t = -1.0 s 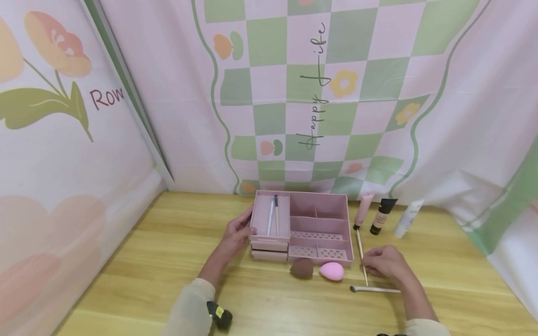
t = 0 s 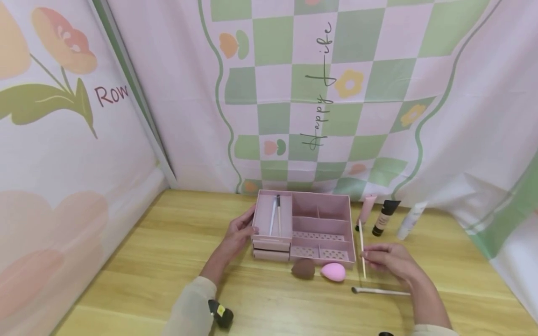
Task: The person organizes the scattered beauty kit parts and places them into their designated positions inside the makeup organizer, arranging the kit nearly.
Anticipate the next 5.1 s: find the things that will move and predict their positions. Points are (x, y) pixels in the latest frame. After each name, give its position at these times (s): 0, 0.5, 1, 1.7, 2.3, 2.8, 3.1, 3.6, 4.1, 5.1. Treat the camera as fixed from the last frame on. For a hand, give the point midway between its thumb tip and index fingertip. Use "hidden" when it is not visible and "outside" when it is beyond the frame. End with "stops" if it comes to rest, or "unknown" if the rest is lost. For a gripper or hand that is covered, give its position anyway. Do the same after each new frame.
thin cream makeup brush: (362, 249) (358, 244) (351, 241) (338, 236) (325, 229) (316, 224) (308, 222) (298, 220) (291, 216) (285, 215)
right hand: (372, 254) (369, 249) (362, 246) (349, 240) (336, 233) (326, 228) (319, 224) (310, 222) (302, 217) (297, 219)

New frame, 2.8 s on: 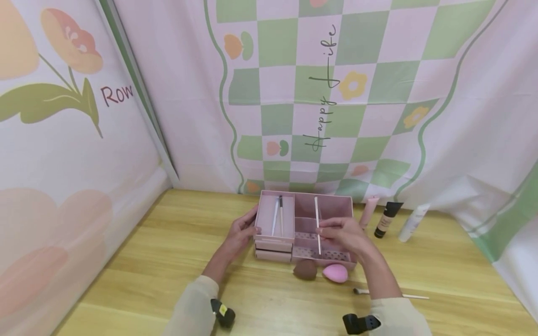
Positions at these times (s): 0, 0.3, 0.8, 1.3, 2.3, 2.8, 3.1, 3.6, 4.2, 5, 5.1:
thin cream makeup brush: (318, 225) (310, 222) (300, 220) (294, 216) (287, 215) stops
right hand: (328, 229) (322, 225) (312, 223) (304, 218) (299, 220) (300, 221) (300, 221) (300, 218) (313, 218) (360, 227) (369, 229)

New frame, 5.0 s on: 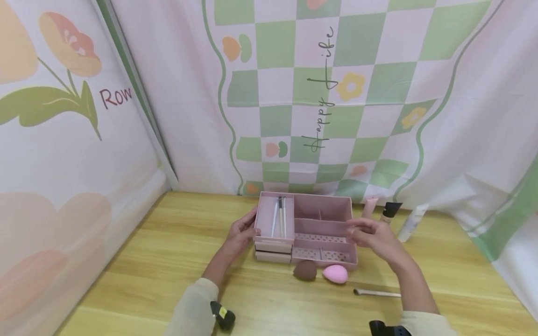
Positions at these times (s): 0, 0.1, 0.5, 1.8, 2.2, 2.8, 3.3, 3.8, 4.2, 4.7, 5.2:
white makeup brush with dark bristles: (389, 294) (389, 294) (389, 294) (387, 292) (387, 292) (385, 285) (378, 272) (366, 256) (355, 240) (345, 225) (333, 219)
right hand: (359, 227) (369, 229) (379, 244) (396, 295) (396, 296) (395, 287) (385, 275) (374, 257) (362, 241) (352, 224) (341, 218)

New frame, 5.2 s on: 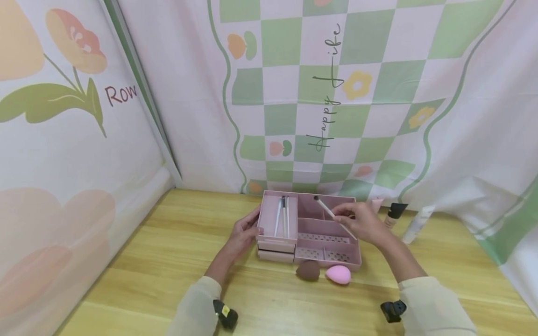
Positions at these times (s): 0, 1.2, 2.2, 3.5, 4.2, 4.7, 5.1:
white makeup brush with dark bristles: (337, 219) (326, 231) (322, 237) stops
right hand: (345, 218) (335, 232) (331, 237) (332, 234) (327, 263) (324, 271) (323, 273)

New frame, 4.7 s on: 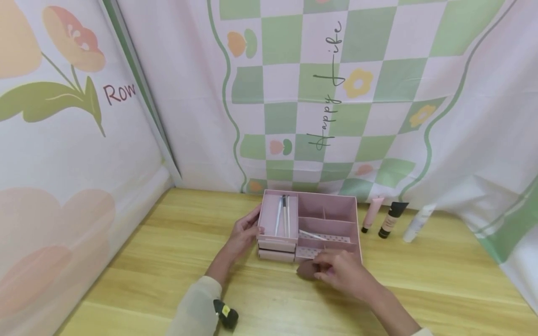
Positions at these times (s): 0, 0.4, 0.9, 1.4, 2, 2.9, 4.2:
brown makeup sponge: (307, 270) (308, 270) (308, 268) (309, 267) (311, 257) (313, 249) (314, 251)
right hand: (325, 270) (324, 272) (325, 271) (326, 271) (329, 260) (329, 251) (345, 249)

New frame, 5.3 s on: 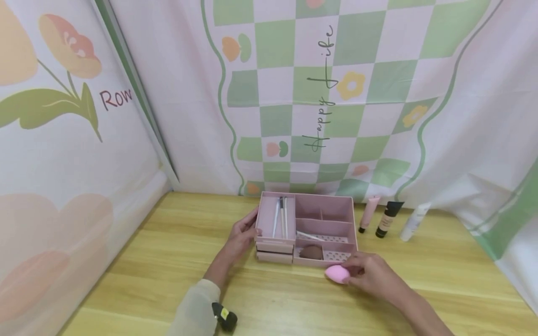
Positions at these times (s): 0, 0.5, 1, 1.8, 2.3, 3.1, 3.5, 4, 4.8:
pink makeup sponge: (338, 273) (338, 273) (338, 273) (337, 266) (336, 251) stops
right hand: (353, 277) (353, 275) (354, 275) (354, 267) (354, 253) (350, 254) (349, 255) (350, 256) (353, 252)

